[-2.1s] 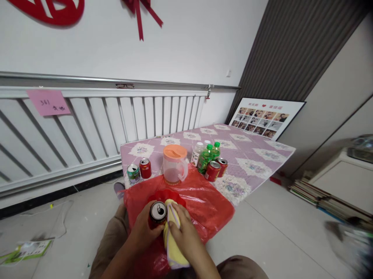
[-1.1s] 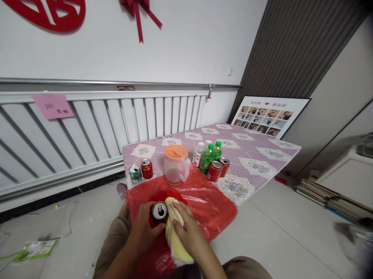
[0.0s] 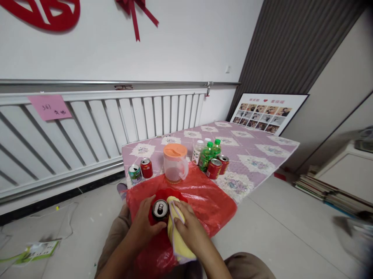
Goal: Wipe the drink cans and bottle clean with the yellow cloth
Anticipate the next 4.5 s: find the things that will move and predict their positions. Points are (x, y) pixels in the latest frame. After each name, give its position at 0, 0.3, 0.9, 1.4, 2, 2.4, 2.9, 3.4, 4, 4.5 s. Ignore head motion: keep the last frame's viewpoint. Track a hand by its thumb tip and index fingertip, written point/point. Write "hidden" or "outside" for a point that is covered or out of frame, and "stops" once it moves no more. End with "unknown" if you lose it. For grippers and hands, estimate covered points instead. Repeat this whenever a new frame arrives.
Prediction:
left hand: (161, 221)/(156, 197) (160, 218)/(158, 202) (156, 220)/(161, 199) (161, 219)/(157, 197) (156, 218)/(158, 199) (155, 218)/(160, 198) (161, 217)/(156, 199) (156, 216)/(156, 196) (155, 216)/(159, 196) (161, 214)/(156, 196)

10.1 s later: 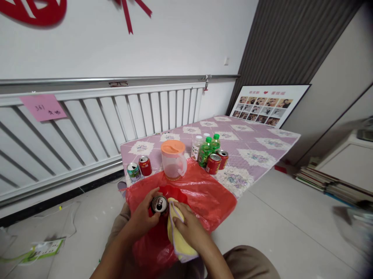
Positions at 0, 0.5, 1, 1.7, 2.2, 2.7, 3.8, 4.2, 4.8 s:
yellow cloth: (178, 231) (177, 229) (178, 233) (178, 231) (177, 230) (177, 232) (175, 218) (176, 240) (176, 235)
right hand: (176, 217)/(173, 201) (176, 215)/(173, 198) (176, 218)/(173, 201) (176, 216)/(172, 199) (176, 215)/(172, 199) (175, 217)/(171, 201) (172, 204)/(169, 190) (175, 223)/(173, 205) (175, 219)/(173, 202)

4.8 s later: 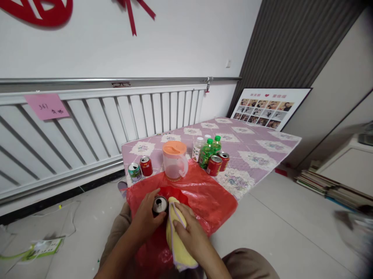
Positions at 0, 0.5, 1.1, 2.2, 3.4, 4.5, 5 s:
yellow cloth: (177, 236) (178, 230) (179, 231) (176, 222) (177, 232) stops
left hand: (161, 212)/(160, 191) (157, 215)/(162, 191) (155, 216)/(164, 190) (155, 216)/(159, 190) (156, 214)/(158, 190) (158, 212)/(158, 190) (159, 212)/(159, 190)
right hand: (176, 220)/(174, 203) (174, 213)/(170, 198) (175, 215)/(171, 200) (174, 209)/(169, 193) (174, 217)/(169, 201) stops

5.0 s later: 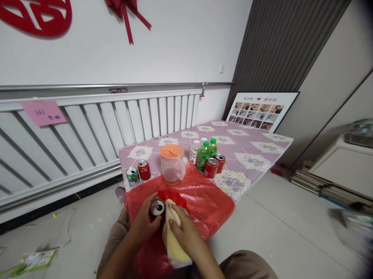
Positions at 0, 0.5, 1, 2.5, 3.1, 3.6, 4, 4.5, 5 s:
yellow cloth: (174, 236) (175, 236) (175, 239) (177, 234) (202, 204) (197, 203) (197, 203) (199, 203) (201, 208)
right hand: (172, 219)/(170, 203) (172, 220)/(170, 204) (172, 222)/(169, 206) (176, 218)/(172, 202) (200, 197)/(197, 186) (195, 207)/(194, 194) (195, 207)/(195, 194) (198, 203)/(197, 193) (200, 189)/(196, 184)

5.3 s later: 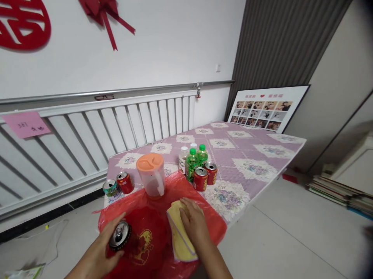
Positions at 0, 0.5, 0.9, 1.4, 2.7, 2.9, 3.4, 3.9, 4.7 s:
red drink can with dark rim: (121, 236) (175, 208) (198, 197) (206, 195) (229, 181) (228, 180) (224, 181) stops
yellow cloth: (181, 231) (190, 237) (190, 237) (190, 237) (185, 227) stops
left hand: (118, 245)/(124, 214) (174, 210)/(170, 181) (198, 193)/(189, 170) (211, 194)/(199, 170) (205, 219)/(210, 216) stops
right hand: (183, 208)/(179, 199) (198, 206)/(196, 195) (196, 213)/(204, 190) (202, 203)/(211, 188) (222, 186)/(235, 181) (221, 185)/(232, 180) (218, 186)/(225, 180) (218, 188)/(225, 180) (219, 190)/(225, 183)

